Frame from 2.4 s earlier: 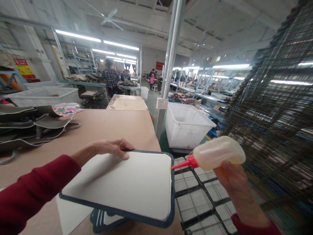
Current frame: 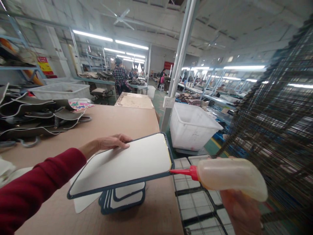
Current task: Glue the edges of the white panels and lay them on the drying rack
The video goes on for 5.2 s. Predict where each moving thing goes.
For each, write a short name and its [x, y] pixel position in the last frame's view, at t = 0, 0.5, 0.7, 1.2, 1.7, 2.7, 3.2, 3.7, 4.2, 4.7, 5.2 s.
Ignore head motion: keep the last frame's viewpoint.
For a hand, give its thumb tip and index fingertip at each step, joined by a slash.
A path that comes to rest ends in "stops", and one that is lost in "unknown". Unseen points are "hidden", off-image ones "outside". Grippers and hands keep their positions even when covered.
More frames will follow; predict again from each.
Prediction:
glue squeeze bottle with red nozzle: [227, 175] [224, 170] [222, 168] [211, 164] [203, 163] [197, 166] [197, 170] [194, 174] [191, 145] [179, 169] [176, 160]
white panel with dark blue border: [127, 164] [134, 171] [135, 170] [136, 172] [137, 171] [139, 168] [143, 161] [143, 154] [146, 160] stops
left hand: [130, 149]/[136, 149] [136, 151]/[142, 150] [138, 152]/[143, 151] [138, 153]/[141, 153] [138, 150]/[141, 152] [140, 144]/[141, 147] [143, 141]/[143, 143] [143, 137]/[141, 139] [146, 141]/[145, 143] [148, 143]/[149, 140] [148, 144]/[149, 141]
right hand: [229, 182]/[235, 166] [224, 175]/[236, 169] [221, 171]/[231, 164] [211, 167]/[222, 161] [204, 165]/[211, 160] [202, 171]/[204, 165] [200, 175]/[206, 158] [194, 181]/[198, 164] [194, 149]/[202, 141] [183, 173]/[190, 160] [178, 164]/[187, 153]

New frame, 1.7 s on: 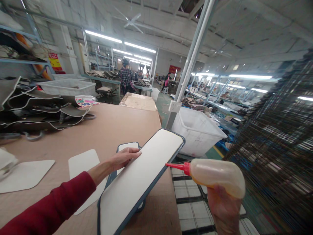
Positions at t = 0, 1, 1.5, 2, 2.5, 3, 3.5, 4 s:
glue squeeze bottle with red nozzle: [214, 176] [208, 179] [208, 183] [204, 186] [201, 155] [186, 179] [183, 169] [171, 175]
white panel with dark blue border: [141, 176] [143, 173] [148, 166] [148, 159] [151, 165] [154, 163] [153, 165] [149, 163]
left hand: [144, 154]/[146, 156] [146, 148]/[146, 151] [149, 145]/[148, 147] [149, 141]/[147, 143] [152, 145]/[150, 147] [155, 148]/[155, 144] [154, 149]/[155, 145] [150, 148]/[151, 145]
right hand: [215, 178]/[223, 172] [214, 185]/[216, 178] [212, 189]/[217, 170] [203, 195]/[207, 176] [205, 159]/[213, 150] [191, 183]/[197, 170] [186, 173]/[194, 162] [178, 172]/[186, 159]

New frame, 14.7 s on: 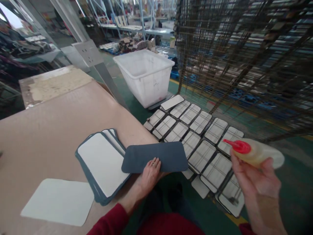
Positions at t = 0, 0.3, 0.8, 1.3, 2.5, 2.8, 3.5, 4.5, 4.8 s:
glue squeeze bottle with red nozzle: [257, 153] [282, 151] [282, 141] [227, 127] [132, 122] [137, 125] [167, 126] [237, 121] [225, 110]
white panel with dark blue border: [155, 157] [159, 170] [168, 172] [97, 160] [87, 182] [88, 180] [93, 173] stops
left hand: [156, 168]/[161, 161] [157, 182]/[165, 173] [159, 182]/[165, 174] [83, 149]/[76, 146] [90, 166]/[97, 161] [91, 156]/[96, 156] [98, 145]/[96, 138] [165, 116]/[161, 116] [168, 108]/[164, 111]
right hand: [263, 155]/[253, 144] [292, 155]/[280, 142] [292, 144]/[282, 130] [238, 124]/[227, 118] [131, 119]/[137, 115] [136, 123]/[143, 119] [170, 124]/[163, 122] [243, 122]/[236, 118] [231, 109]/[224, 108]

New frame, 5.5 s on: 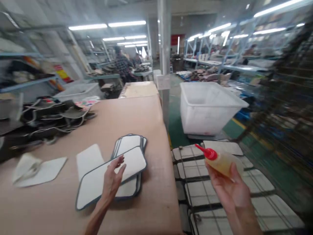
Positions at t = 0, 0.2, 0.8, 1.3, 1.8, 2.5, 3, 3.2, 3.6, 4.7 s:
glue squeeze bottle with red nozzle: [225, 164] [181, 149] [161, 139] [173, 137] [194, 159] [209, 183] [224, 204] [223, 209] [231, 205] [247, 195]
white panel with dark blue border: [112, 178] [112, 178] [104, 174] [91, 164] [61, 195] [35, 213] [24, 218] [26, 218] [34, 216] [63, 196]
left hand: [126, 163]/[125, 157] [115, 156]/[115, 152] [130, 158]/[127, 153] [126, 152]/[133, 152] [113, 174]/[127, 174] [106, 176]/[121, 175] [108, 170]/[120, 171] [110, 171]/[122, 170] [114, 166]/[125, 167] [127, 157]/[134, 159]
right hand: [228, 160]/[223, 156] [184, 145]/[182, 143] [160, 135]/[167, 135] [172, 133]/[181, 128] [199, 159]/[204, 143] [219, 199]/[228, 171] [224, 226]/[246, 170] outside/[249, 178] [228, 222]/[248, 175] unknown

